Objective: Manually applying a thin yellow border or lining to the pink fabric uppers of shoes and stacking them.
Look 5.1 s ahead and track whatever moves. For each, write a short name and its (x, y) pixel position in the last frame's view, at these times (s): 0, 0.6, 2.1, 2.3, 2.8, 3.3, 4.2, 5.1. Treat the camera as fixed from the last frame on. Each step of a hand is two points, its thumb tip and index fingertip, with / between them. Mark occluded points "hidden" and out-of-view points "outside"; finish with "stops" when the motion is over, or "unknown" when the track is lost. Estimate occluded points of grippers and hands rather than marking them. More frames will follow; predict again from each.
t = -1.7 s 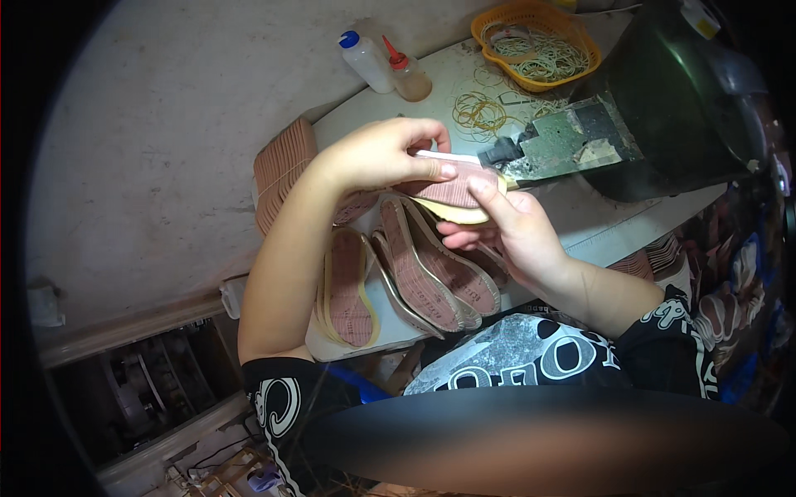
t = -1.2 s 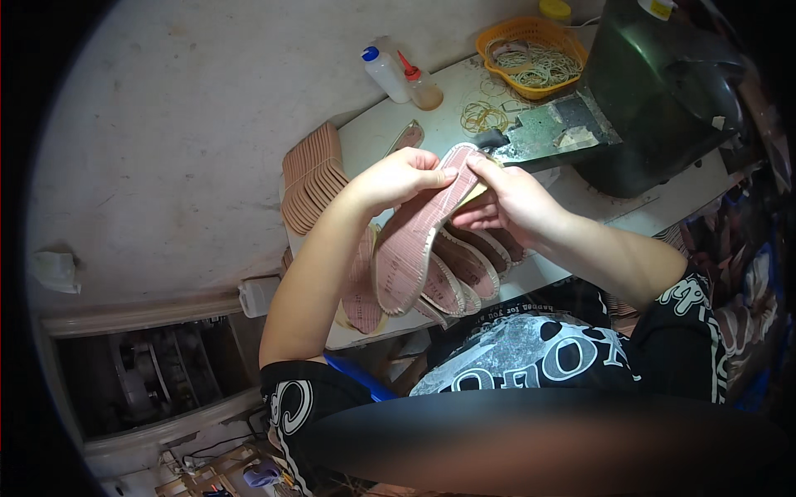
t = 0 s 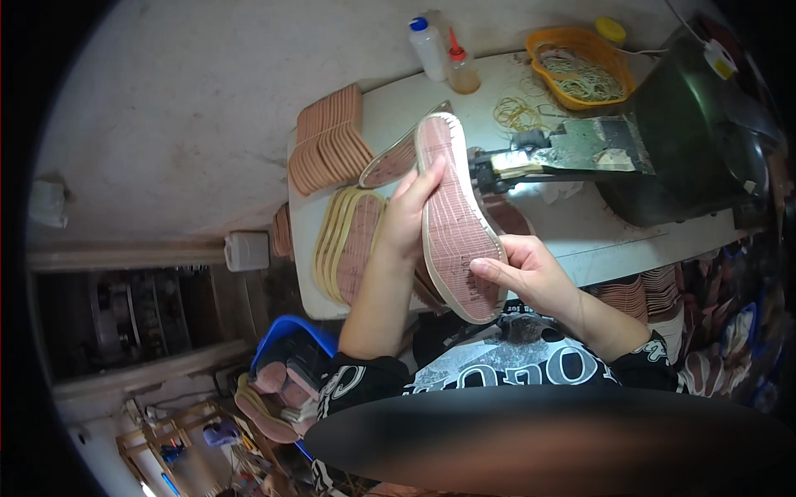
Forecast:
pink insole with yellow border: (454, 221) (437, 236) (427, 251) stops
pink insole with yellow border: (359, 246) (360, 243) (500, 216) (486, 200) (507, 177) (501, 160) (469, 132) (465, 143)
left hand: (436, 161)/(460, 167) (378, 266)/(356, 241) (520, 225)/(497, 198) (498, 190)/(473, 162) (489, 131)/(476, 124) (485, 107)/(461, 114) (493, 154)/(477, 137) (487, 159)/(465, 149)
right hand: (479, 266)/(469, 270) (479, 282)/(473, 249) (514, 257)/(512, 260) (511, 260)/(504, 259) (530, 236)/(519, 231) (511, 222)/(492, 230) (502, 186)/(484, 206) (508, 169)/(482, 177)

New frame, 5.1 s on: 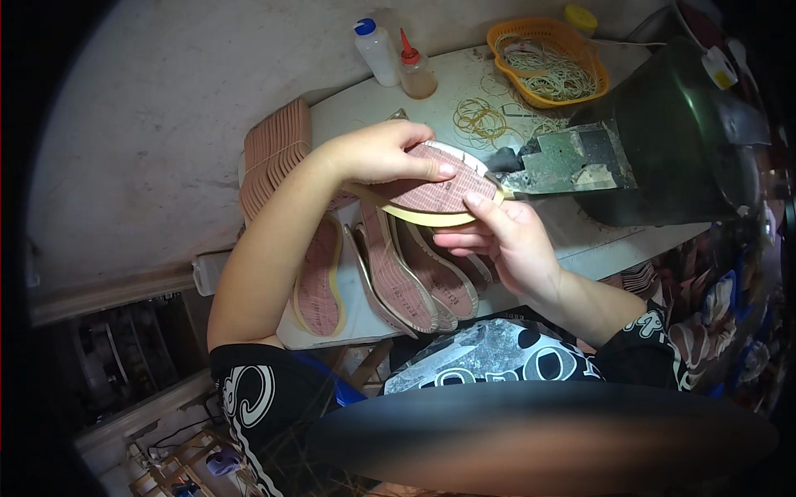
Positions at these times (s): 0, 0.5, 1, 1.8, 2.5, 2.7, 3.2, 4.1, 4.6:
pink insole with yellow border: (425, 186) (412, 238) (476, 244) (470, 199) (449, 178) (447, 186) (443, 182) (399, 244) (501, 248)
left hand: (451, 182)/(425, 167) (452, 185)/(426, 197) (469, 195)/(438, 231) (443, 139)/(415, 170) (460, 177)/(444, 152) (458, 183)/(433, 167) (453, 175)/(441, 161) (451, 186)/(436, 196) (471, 175)/(448, 212)
right hand: (476, 196)/(446, 203) (478, 186)/(458, 196) (484, 219)/(470, 230) (485, 251)/(470, 255) (476, 194)/(453, 209) (479, 191)/(453, 205) (473, 193)/(448, 199) (476, 184)/(461, 194) (508, 253)/(492, 251)

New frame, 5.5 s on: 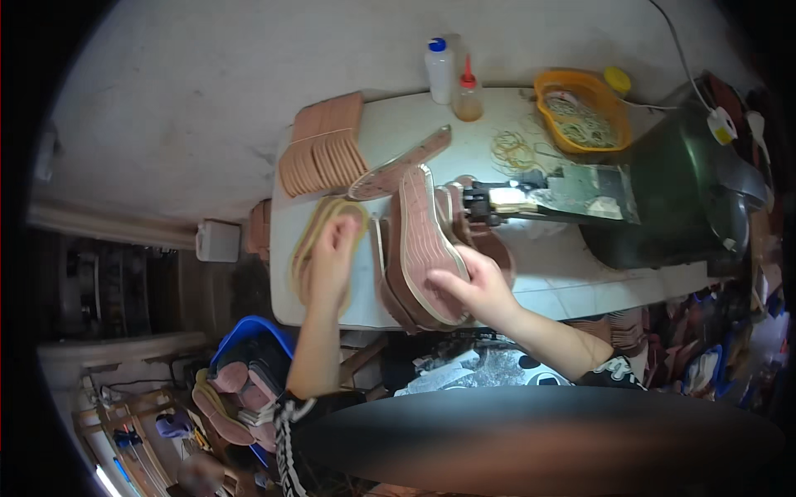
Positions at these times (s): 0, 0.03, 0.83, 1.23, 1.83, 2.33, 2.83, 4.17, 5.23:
pink insole with yellow border: (425, 246) (425, 242) (465, 254) (484, 250) (480, 250) (485, 251) (497, 242) (459, 195) hidden
pink insole with yellow border: (341, 221) (341, 221) (341, 221) (341, 221) (341, 221) (341, 221) (341, 221) (341, 221) (442, 228)
left hand: (349, 206)/(359, 206) (351, 222)/(359, 217) (468, 275)/(464, 241) (498, 292)/(481, 266) (491, 274)/(475, 252) (497, 279)/(481, 252) (503, 281)/(486, 258) (417, 136)/(431, 143) (425, 259)/(415, 236)
right hand: (435, 280)/(432, 263) (434, 285)/(432, 268) (502, 308)/(509, 293) (524, 304)/(527, 299) (517, 290)/(519, 275) (519, 284)/(527, 279) (527, 288)/(528, 285) (482, 243)/(469, 258) (464, 298)/(458, 262)

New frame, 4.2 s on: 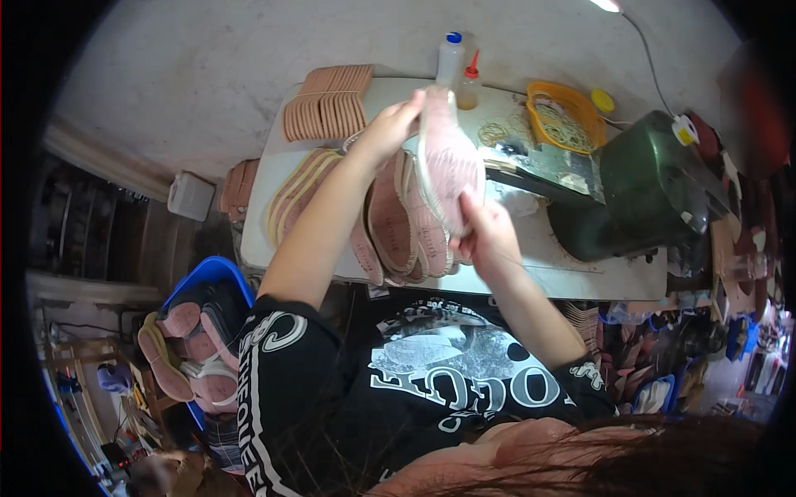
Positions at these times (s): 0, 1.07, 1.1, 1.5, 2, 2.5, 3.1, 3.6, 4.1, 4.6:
pink insole with yellow border: (448, 162) hidden hidden hidden (371, 221) stops
pink insole with yellow border: (302, 201) (443, 169) (457, 173) (490, 235) (484, 201) (486, 174) (489, 162) (478, 141) (478, 136) (456, 142)
left hand: (424, 99)/(432, 112) (412, 194)/(406, 176) (432, 197)/(425, 176) (472, 208)/(475, 188) (490, 226)/(475, 199) (493, 135)/(470, 123) (488, 121)/(461, 119) (473, 149)/(473, 133) (473, 142)/(461, 130) (468, 145)/(446, 141)
right hand: (466, 195)/(451, 210) (443, 237)/(442, 207) (442, 233)/(441, 201) (487, 239)/(459, 245) (474, 257)/(471, 251) (482, 217)/(470, 205) (487, 200)/(467, 202) (488, 168)/(464, 170) (497, 161)/(469, 161) (500, 154)/(473, 161)

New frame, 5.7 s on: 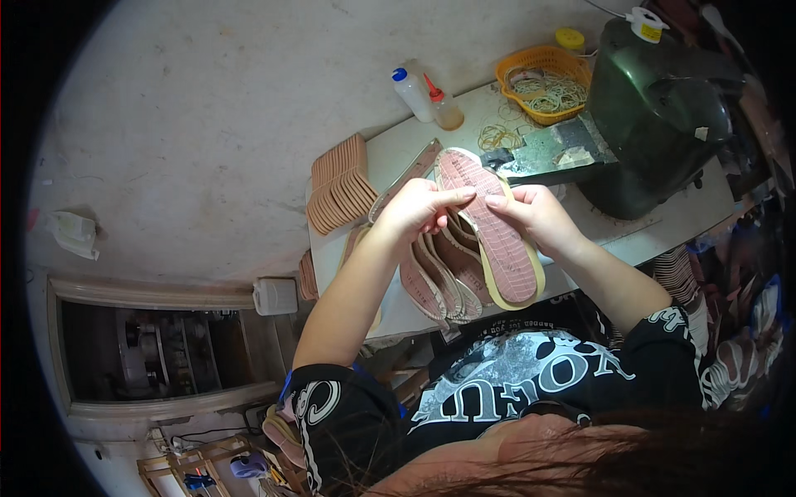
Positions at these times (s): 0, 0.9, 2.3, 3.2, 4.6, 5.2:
pink insole with yellow border: (489, 226) (477, 182) (437, 237) (474, 202) (457, 234) (493, 210)
left hand: (470, 196)/(457, 214) (455, 137)/(441, 160) (477, 193)/(466, 209) (453, 145)/(446, 172) (452, 231)/(452, 230) (473, 161)/(462, 171)
right hand: (492, 199)/(483, 208) (490, 221)/(478, 228) (485, 183)/(476, 200) (484, 202)/(468, 211) (506, 256)/(507, 250) (525, 247)/(516, 263)

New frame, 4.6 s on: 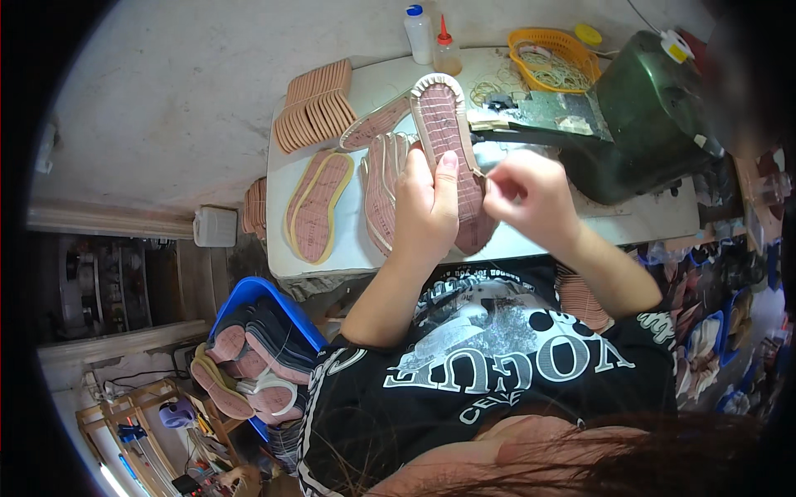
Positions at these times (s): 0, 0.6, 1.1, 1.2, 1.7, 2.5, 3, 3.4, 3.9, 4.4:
pink insole with yellow border: (450, 162) (480, 155) (432, 141) (418, 154) (432, 183) (352, 166) (367, 147) (334, 160) (361, 170) (400, 129)
left hand: (449, 156)/(444, 157) (469, 106)/(453, 114) (409, 89)/(433, 94) (395, 113)/(421, 110) (408, 150)/(430, 140) (427, 180)/(412, 144) (446, 178)/(433, 158) (408, 168)/(397, 151) (446, 174)/(436, 161) (434, 135)/(427, 120)
right hand: (494, 196)/(498, 189) (509, 196)/(495, 211) (466, 150)/(457, 168) (469, 151)/(443, 173) (450, 223)/(463, 141) (471, 186)/(469, 163) (464, 187)/(475, 184) (468, 167)/(458, 153) (467, 165)/(472, 174) (467, 176)/(450, 188)

